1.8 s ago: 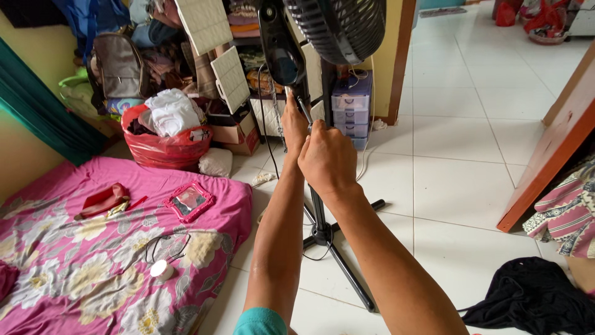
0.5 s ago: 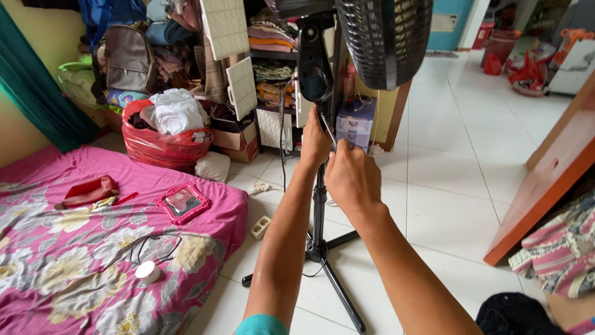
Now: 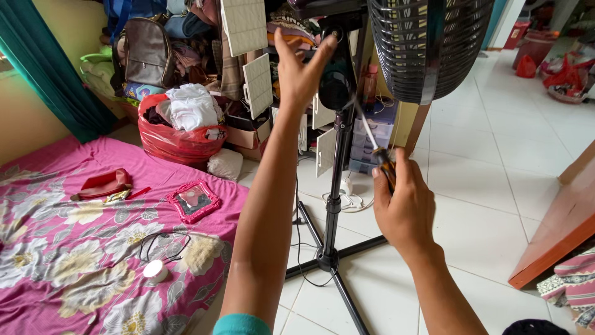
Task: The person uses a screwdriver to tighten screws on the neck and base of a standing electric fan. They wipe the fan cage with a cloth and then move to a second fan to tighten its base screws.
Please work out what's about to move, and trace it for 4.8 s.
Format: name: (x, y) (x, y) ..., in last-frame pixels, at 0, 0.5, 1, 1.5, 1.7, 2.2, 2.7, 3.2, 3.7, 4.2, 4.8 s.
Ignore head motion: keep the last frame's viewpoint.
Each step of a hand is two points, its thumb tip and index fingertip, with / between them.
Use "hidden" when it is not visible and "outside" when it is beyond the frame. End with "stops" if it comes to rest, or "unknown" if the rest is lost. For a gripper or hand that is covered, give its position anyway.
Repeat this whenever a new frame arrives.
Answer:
screwdriver with black and amber handle: (377, 152) (353, 145) (354, 146) (354, 147) (353, 147) (362, 165) (352, 190) (382, 251) outside (321, 120) (292, 120)
orange cloth: hidden hidden hidden hidden hidden hidden hidden outside outside (525, 100) (488, 139)
black standing fan with cross-shaped base: (372, 79) (375, 73) (375, 78) (375, 83) (371, 82) (374, 84) (374, 84) (374, 84) (374, 84) (374, 84) (347, 86)
left hand: (330, 43)/(280, 26) (351, 22)/outside (359, 27)/outside (358, 29)/outside (350, 21)/outside (348, 44)/(297, 8) (361, 186)/(372, 192) (391, 256)/(395, 268) outside (342, 113)/(318, 85) (286, 129)/(290, 102)
right hand: (376, 173)/(391, 155) (335, 155)/(349, 153) (334, 155)/(348, 155) (335, 157)/(347, 156) (335, 156)/(347, 156) (347, 170)/(352, 176) (344, 217)/(350, 196) outside outside (456, 124)/(515, 83) (434, 168)/(446, 146)

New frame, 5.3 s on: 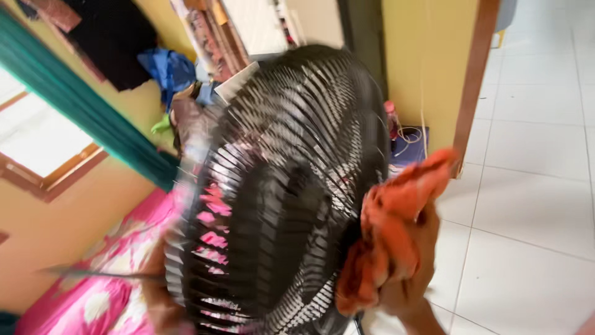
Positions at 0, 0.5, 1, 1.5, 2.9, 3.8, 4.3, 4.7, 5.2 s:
screwdriver with black and amber handle: (130, 275) (152, 253) (142, 286) hidden (191, 155) (200, 151) (149, 176) (485, 322) (342, 328)
orange cloth: (390, 228) (355, 253) outside outside outside (573, 132) (526, 173) outside outside
black standing fan with cross-shaped base: (279, 200) (289, 197) (284, 201) (292, 204) (312, 204) (304, 202) (312, 204) (309, 218) (309, 218)
left hand: (222, 293)/(237, 225) (158, 297)/(217, 226) (210, 300)/(190, 219) (251, 222)/(192, 138) (269, 202)/(225, 130) (275, 185)/(239, 132) (266, 165)/(234, 135) outside/(457, 258) outside/(343, 312)
right hand: (395, 237)/(399, 200) (369, 263)/(374, 252) (307, 77)/(328, 46) (346, 36)/outside (460, 159)/(454, 82) (467, 171)/(458, 120) (448, 194)/(447, 147) (520, 294)/(465, 304) (381, 319)/(384, 310)

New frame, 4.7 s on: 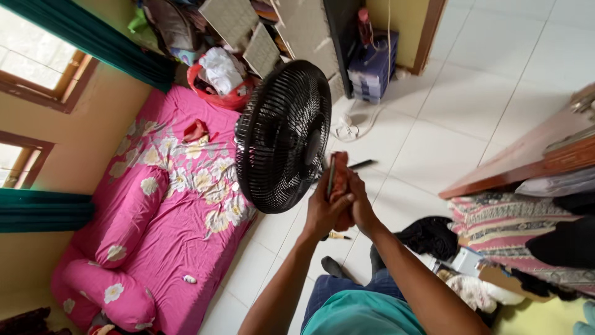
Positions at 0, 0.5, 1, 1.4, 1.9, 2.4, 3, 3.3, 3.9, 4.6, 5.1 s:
screwdriver with black and amber handle: (330, 186) (310, 185) hidden hidden hidden hidden hidden hidden hidden (295, 174) (304, 160)
orange cloth: (341, 191) (325, 195) (314, 169) (315, 168) (324, 174) (325, 174) (322, 172) (321, 175) (319, 177) (326, 196) (326, 196)
black standing fan with cross-shaped base: (284, 140) (284, 140) (284, 154) (282, 154) (278, 146) (279, 148) (272, 145) (271, 142) (275, 148) (282, 154) (280, 152)
left hand: (352, 195)/(331, 167) (318, 189)/(311, 177) (297, 163)/(293, 155) (308, 155)/(305, 152) (305, 148)/(304, 151) (304, 149)/(305, 152) (303, 150)/(301, 149) (306, 152)/(296, 148) (305, 160)/(301, 158) (301, 171)/(299, 167) (311, 157)/(311, 155)
right hand: (353, 176)/(339, 179) (331, 180)/(334, 175) (308, 169)/(308, 164) (305, 164)/(307, 159) (305, 162)/(311, 161) (309, 172)/(309, 168) (309, 169)/(310, 158) (310, 170)/(308, 161) (309, 167)/(311, 160) (309, 169)/(310, 165) (305, 163)/(310, 162)

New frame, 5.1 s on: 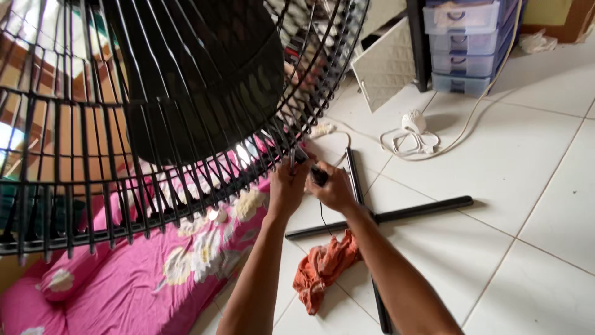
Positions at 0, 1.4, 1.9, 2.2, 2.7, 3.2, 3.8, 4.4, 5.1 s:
screwdriver with black and amber handle: (293, 165) (304, 157) (303, 158) (303, 157) (305, 236) (308, 268) (277, 217) hidden hidden
orange cloth: (324, 267) (324, 267) (324, 267) (324, 267) (324, 267) (322, 270) (269, 214) (239, 166) (218, 151)
black standing fan with cross-shaped base: (205, 112) (212, 115) (215, 122) (211, 128) (210, 133) (213, 133) (200, 76) (244, 68) (217, 71)
left hand: (310, 159)/(312, 155) (308, 150)/(309, 160) (305, 150)/(304, 154) (310, 149)/(307, 156) (308, 233)/(301, 228) (312, 270)/(306, 271) (296, 211)/(303, 221) (302, 145)/(299, 138) (294, 142)/(290, 137)
right hand: (305, 179)/(316, 179) (304, 184)/(303, 174) (308, 171)/(313, 163) (307, 173)/(309, 159) (308, 175)/(316, 179) (306, 181)/(318, 180) (311, 187)/(315, 186) (313, 177)/(315, 169) (326, 157)/(307, 168)

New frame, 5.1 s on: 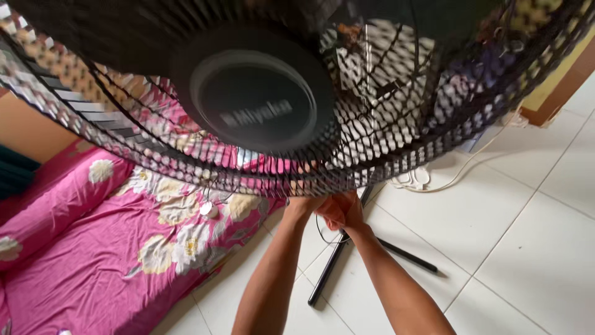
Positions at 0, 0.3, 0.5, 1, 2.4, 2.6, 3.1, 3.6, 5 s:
orange cloth: (333, 210) (335, 177) hidden hidden hidden hidden hidden hidden hidden
black standing fan with cross-shaped base: (279, 98) (281, 70) (299, 115) hidden (351, 48) (351, 48) hidden hidden hidden
left hand: (329, 172)/(322, 164) (331, 213)/(325, 208) (315, 297)/(311, 284) unknown
right hand: (349, 187)/(326, 192) (348, 217)/(338, 217) (364, 299)/(371, 277) unknown

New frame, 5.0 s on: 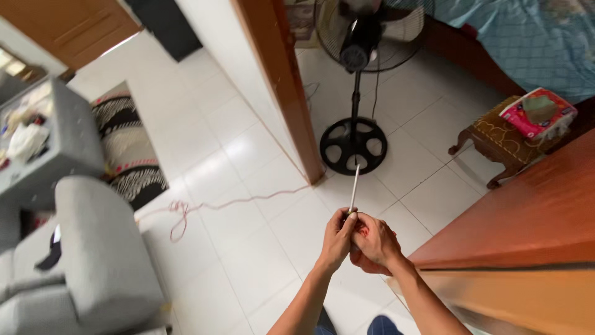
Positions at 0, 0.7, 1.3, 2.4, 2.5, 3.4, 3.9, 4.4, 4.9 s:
screwdriver with black and amber handle: (351, 207) (351, 42) outside outside outside outside (387, 4) (368, 2) outside
orange cloth: (365, 251) (368, 70) outside outside (433, 4) (463, 4) outside outside outside
left hand: (354, 214)/(358, 210) (352, 45)/(358, 47) outside outside outside (435, 0)/(430, 8) (395, 2)/(392, 8) (377, 23)/(375, 30) (401, 42)/(411, 60)
right hand: (350, 226)/(353, 221) (347, 55)/(351, 48) outside outside outside outside/(435, 4) outside/(397, 6) outside/(377, 4) outside

